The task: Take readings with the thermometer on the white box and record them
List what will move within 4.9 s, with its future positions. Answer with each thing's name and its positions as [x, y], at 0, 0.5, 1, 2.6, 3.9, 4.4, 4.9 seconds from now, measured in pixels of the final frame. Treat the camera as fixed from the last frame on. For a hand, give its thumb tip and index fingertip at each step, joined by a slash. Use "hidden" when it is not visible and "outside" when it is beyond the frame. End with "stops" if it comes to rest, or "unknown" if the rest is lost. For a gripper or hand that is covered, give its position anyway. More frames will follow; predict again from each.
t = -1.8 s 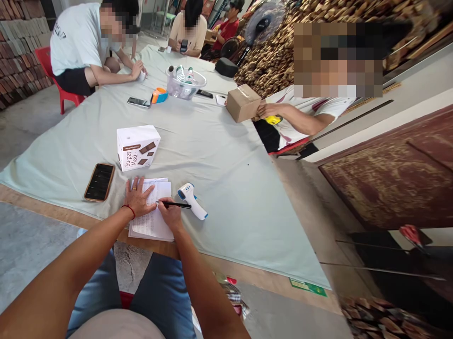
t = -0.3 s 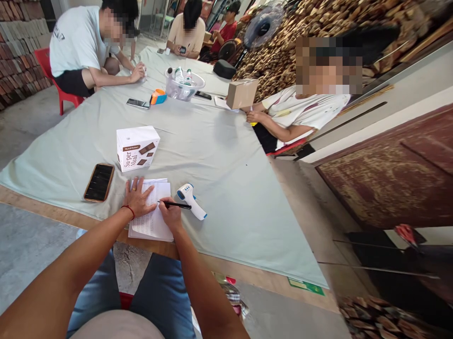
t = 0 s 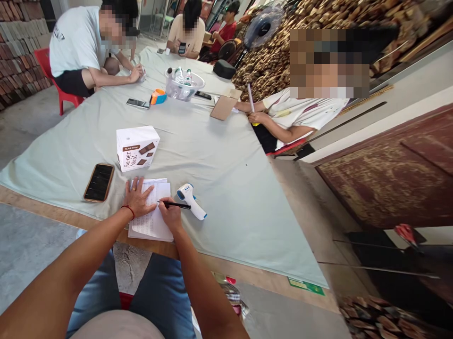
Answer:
white Super Meal box: [138, 149] [138, 149] [138, 149] hidden [140, 177] stops
white and blue infrared thermometer: [191, 200] [191, 200] [191, 200] [200, 191] [150, 202] stops
black pen: [175, 204] [178, 204] [176, 204] [170, 216] stops
right hand: [161, 203]/[160, 202] [164, 202]/[161, 202] [162, 203]/[161, 203] [188, 197]/[187, 192] [144, 207]/[144, 216] [141, 206]/[142, 215] [141, 205]/[142, 213]

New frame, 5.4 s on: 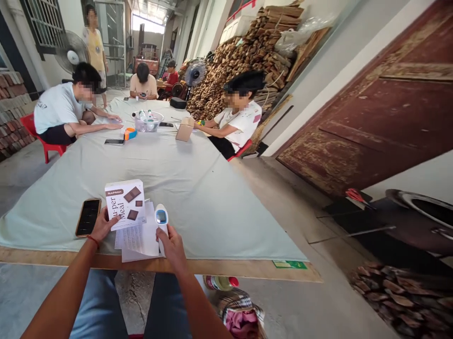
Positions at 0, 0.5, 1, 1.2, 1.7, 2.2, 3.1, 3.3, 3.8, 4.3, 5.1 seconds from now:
white Super Meal box: [125, 204] [118, 183] [123, 183] stops
white and blue infrared thermometer: [161, 219] [182, 219] [191, 219] [192, 230] stops
black pen: [161, 235] [161, 235] [161, 235] [160, 236] [161, 229] [162, 227] stops
left hand: [121, 215]/[116, 208] [120, 197]/[107, 188] [122, 203]/[115, 196] [137, 226]/[136, 220] [144, 241]/[144, 230] stops
right hand: [157, 228]/[156, 230] [179, 226]/[181, 221] [177, 224]/[180, 220] [161, 228]/[163, 222] [162, 223]/[161, 216] [152, 226]/[152, 227] stops

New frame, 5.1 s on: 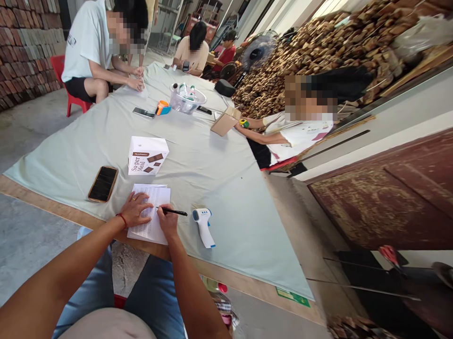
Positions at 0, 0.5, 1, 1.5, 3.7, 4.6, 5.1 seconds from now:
white Super Meal box: [147, 156] [147, 156] [147, 156] [147, 156] [139, 150] [146, 181] [145, 181]
white and blue infrared thermometer: [203, 225] [203, 225] [203, 225] [203, 225] [174, 187] [159, 188] [157, 187]
left hand: [149, 219]/[152, 209] [149, 219]/[152, 209] [149, 219]/[152, 209] [148, 219]/[151, 208] [131, 154]/[124, 150] [136, 194]/[134, 177] [136, 195]/[131, 177]
right hand: [160, 208]/[159, 209] [161, 208]/[159, 210] [161, 208]/[160, 210] [168, 206]/[166, 205] [165, 194]/[162, 200] [151, 194]/[150, 203] [148, 193]/[148, 201]

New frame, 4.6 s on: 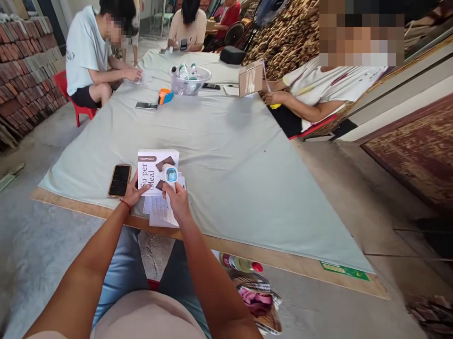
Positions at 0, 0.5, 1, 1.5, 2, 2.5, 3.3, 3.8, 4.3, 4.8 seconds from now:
white Super Meal box: [157, 172] [157, 173] [157, 171] [156, 172] [150, 155] [155, 146] [158, 149] stops
white and blue infrared thermometer: [171, 176] [168, 176] [167, 175] [168, 177] [194, 191] [218, 204] [215, 197] [217, 204] stops
black pen: hidden hidden hidden hidden [186, 202] [186, 202] [186, 202] [193, 197] [198, 199] [192, 196]
left hand: [151, 186]/[146, 171] [150, 187]/[143, 171] [149, 186]/[143, 171] [149, 188]/[146, 175] [146, 171]/[134, 160] [148, 164]/[136, 156] [164, 205]/[165, 192] [165, 202]/[168, 198] [168, 211]/[169, 198] [169, 212]/[170, 198]
right hand: [164, 183]/[165, 192] [161, 182]/[162, 191] [161, 182]/[163, 191] [161, 184]/[163, 189] [187, 203]/[185, 201] [211, 210]/[208, 206] [200, 197]/[205, 191] [192, 195]/[186, 186] [191, 192]/[184, 188] [180, 196]/[180, 197]

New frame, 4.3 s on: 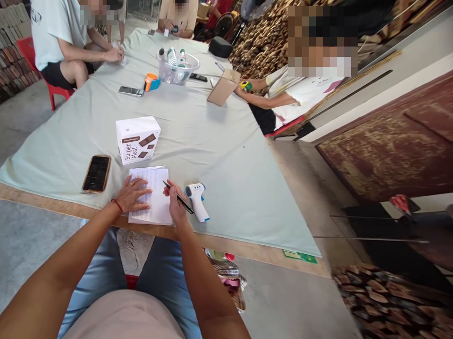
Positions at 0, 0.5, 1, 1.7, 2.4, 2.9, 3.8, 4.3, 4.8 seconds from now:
right hand: [172, 188]/[165, 183] [161, 192]/[161, 193] [160, 193]/[159, 193] [160, 193]/[159, 194] [160, 193]/[160, 194] [161, 193]/[160, 194] [161, 193]/[161, 194] [161, 193]/[161, 194] [172, 190]/[166, 185]

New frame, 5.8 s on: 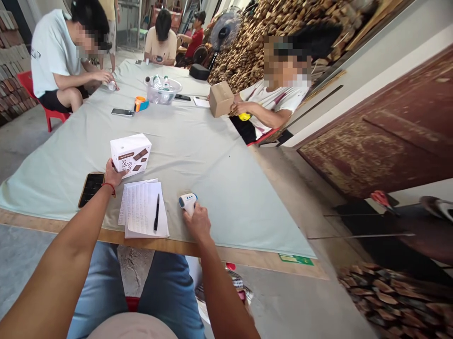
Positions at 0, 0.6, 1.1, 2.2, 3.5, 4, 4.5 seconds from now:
white Super Meal box: [131, 165] [133, 179] [133, 179] [133, 179] [119, 156] stops
white and blue infrared thermometer: [189, 203] [150, 189] [143, 185] [144, 186] [179, 208] [187, 211] [193, 209]
right hand: [186, 211]/[192, 204] [146, 197]/[145, 206] [139, 191]/[139, 200] [139, 193]/[140, 201] [175, 215]/[173, 216] [183, 217]/[183, 213] [190, 215]/[200, 207]

